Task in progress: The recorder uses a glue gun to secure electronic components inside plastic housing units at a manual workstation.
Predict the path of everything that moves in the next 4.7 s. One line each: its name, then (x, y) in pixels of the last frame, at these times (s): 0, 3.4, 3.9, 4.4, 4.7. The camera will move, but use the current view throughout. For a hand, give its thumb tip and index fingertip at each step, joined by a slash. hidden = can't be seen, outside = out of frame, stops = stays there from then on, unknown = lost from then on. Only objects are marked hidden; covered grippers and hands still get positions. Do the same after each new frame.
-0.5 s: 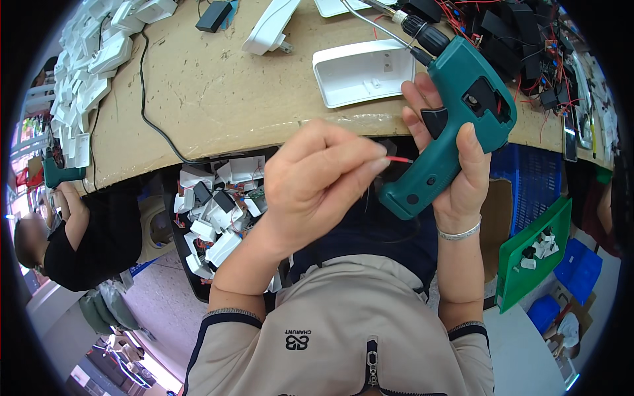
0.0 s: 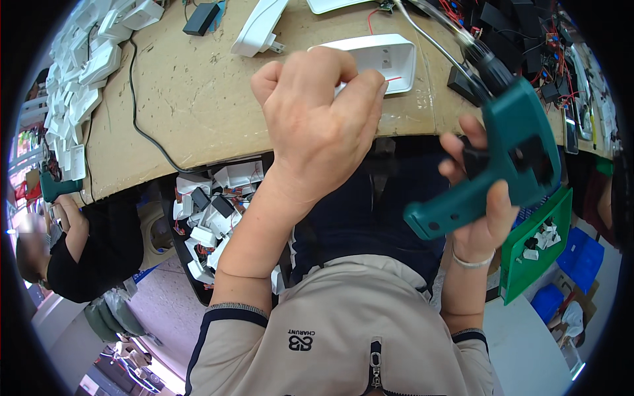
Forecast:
teal soldering gun: (513, 144) (489, 193) (489, 193) (488, 194) (500, 209)
white plastic housing: (371, 63) hidden hidden (385, 65) (387, 65)
right hand: (505, 184)/(489, 116) (452, 237)/(475, 187) (452, 237)/(474, 188) (452, 238)/(476, 186) (462, 254)/(486, 194)

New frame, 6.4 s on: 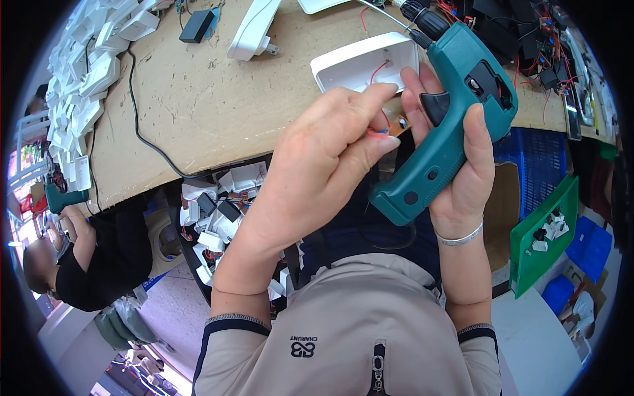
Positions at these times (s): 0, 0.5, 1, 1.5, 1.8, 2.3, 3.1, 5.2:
teal soldering gun: (463, 87) (462, 86) (462, 86) (469, 92) (532, 157) (518, 202) (507, 175) (509, 174)
white plastic housing: (365, 65) (365, 65) (365, 65) (383, 63) stops
orange circuit board with red wires: (394, 123) (379, 127) (381, 119) (379, 119) (383, 116) stops
left hand: (386, 134)/(393, 94) (369, 108)/(375, 86) (368, 82)/(375, 71) (368, 63)/(372, 58) (368, 62)/(372, 57) (366, 62)/(370, 58) (370, 70)/(365, 69) (368, 65)/(367, 62)

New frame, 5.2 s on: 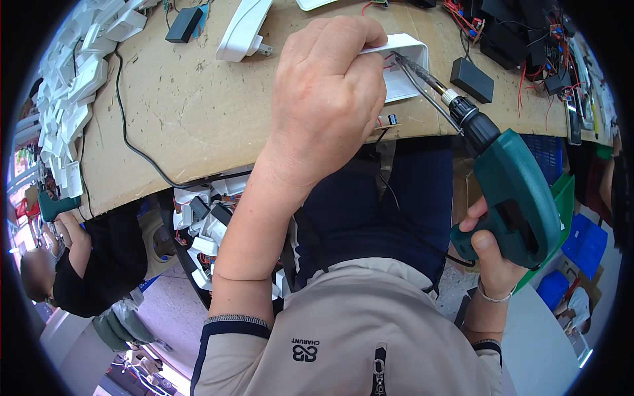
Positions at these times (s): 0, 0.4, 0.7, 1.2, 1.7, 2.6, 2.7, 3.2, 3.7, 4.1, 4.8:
teal soldering gun: (513, 186) (511, 187) (510, 188) (508, 190) (537, 224) (512, 192) (511, 188) (510, 184) (509, 184) (514, 196) (533, 190)
right hand: (467, 236)/(484, 193) (471, 237)/(487, 176) (471, 239)/(489, 176) (469, 244)/(489, 178) (497, 270)/(515, 197) (477, 239)/(491, 178) (477, 236)/(489, 176) (474, 229)/(488, 176) (475, 232)/(489, 172) (479, 243)/(492, 177) (515, 244)/(508, 170)

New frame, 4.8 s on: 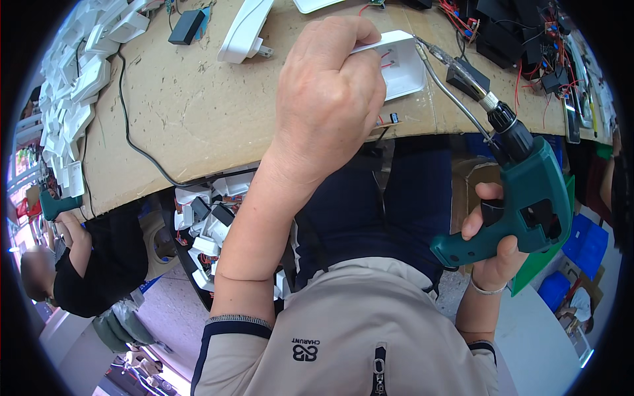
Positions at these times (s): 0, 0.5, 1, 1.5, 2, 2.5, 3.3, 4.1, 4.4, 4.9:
teal soldering gun: (530, 188) (532, 191) (554, 189) (548, 152) (536, 151) (546, 181) (542, 196) (544, 204) (542, 199) (540, 185)
white plastic housing: (389, 65) (388, 64) (375, 105) (192, 306) (231, 295) hidden hidden hidden hidden hidden
orange circuit board with red wires: (386, 121) (386, 120) (360, 181) (211, 336) hidden hidden hidden hidden hidden hidden
white plastic housing: (245, 29) (245, 29) (245, 29) (245, 29) (245, 29) (245, 29) (250, 54) (338, 71) (329, 73) (329, 73)
black box with wired circuit board: (186, 27) (186, 27) (186, 27) (186, 27) (186, 27) (186, 27) (186, 27) (186, 27) (186, 27) (179, 102)
left hand: (366, 61)/(372, 56) (367, 62)/(370, 57) (346, 107)/(346, 97) (191, 312)/(184, 303) (223, 297)/(221, 296) (132, 108)/(129, 94) (253, 46)/(232, 24) (328, 58)/(323, 34) outside/(170, 2) (177, 40)/(160, 28)
right hand: (512, 242)/(505, 169) (513, 247)/(507, 173) (534, 247)/(512, 184) (546, 203)/(524, 138) (487, 182)/(530, 128) (540, 219)/(509, 160) (528, 240)/(518, 175) (529, 243)/(524, 183) (528, 238)/(522, 179) (529, 227)/(518, 166)

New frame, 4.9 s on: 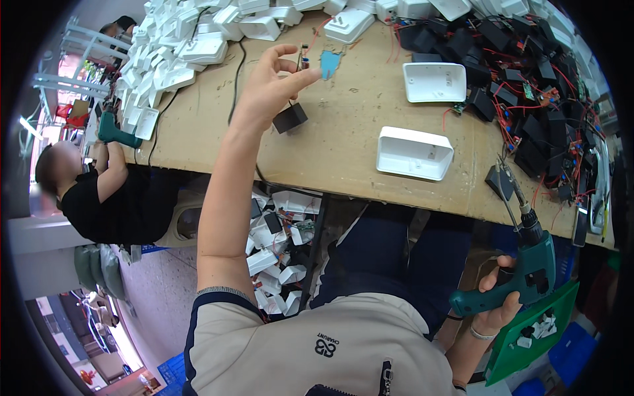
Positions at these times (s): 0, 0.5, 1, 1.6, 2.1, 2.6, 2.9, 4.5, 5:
teal soldering gun: (532, 267) (531, 269) (528, 271) (488, 186) (486, 182) (490, 186) (493, 189) (496, 257) (495, 254)
white plastic housing: (414, 153) (414, 153) (414, 153) (414, 153) (414, 153) (414, 153) (425, 155) hidden (433, 156)
black box with wired circuit board: (289, 119) (280, 127) (299, 118) (313, 160) (325, 197) hidden hidden hidden hidden
left hand: (312, 72)/(295, 50) (292, 64)/(288, 63) (251, 54)/(261, 42) (403, 171)/(406, 162) (423, 204)/(424, 200) (409, 184)/(418, 178) (413, 166)/(416, 161) unknown
right hand: (516, 297)/(519, 251) (513, 298)/(518, 251) (512, 301)/(512, 254) (494, 214)/(474, 166) (493, 206)/(473, 161) unknown

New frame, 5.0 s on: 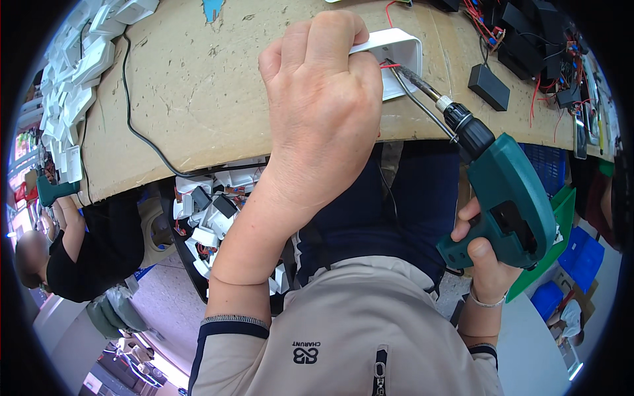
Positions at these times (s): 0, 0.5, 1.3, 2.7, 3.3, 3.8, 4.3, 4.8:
teal soldering gun: (506, 189) (507, 188) (507, 195) (593, 176) (605, 186) (539, 141) (491, 96) (483, 79)
white plastic housing: (387, 62) (387, 63) (386, 67) (407, 64) (413, 76) (385, 61) (389, 64) (391, 61)
left hand: (368, 78)/(369, 68) (370, 77)/(368, 68) (368, 80)/(367, 69) (399, 72)/(393, 69) (393, 89)/(388, 81) (365, 70)/(363, 68) (372, 82)/(373, 63) (380, 91)/(381, 68)
right hand: (475, 242)/(483, 184) (474, 242)/(482, 188) (475, 251)/(482, 192) (567, 206)/(566, 171) (575, 210)/(577, 170) (552, 192)/(511, 105) (515, 143)/(453, 63) (509, 119)/(440, 62)

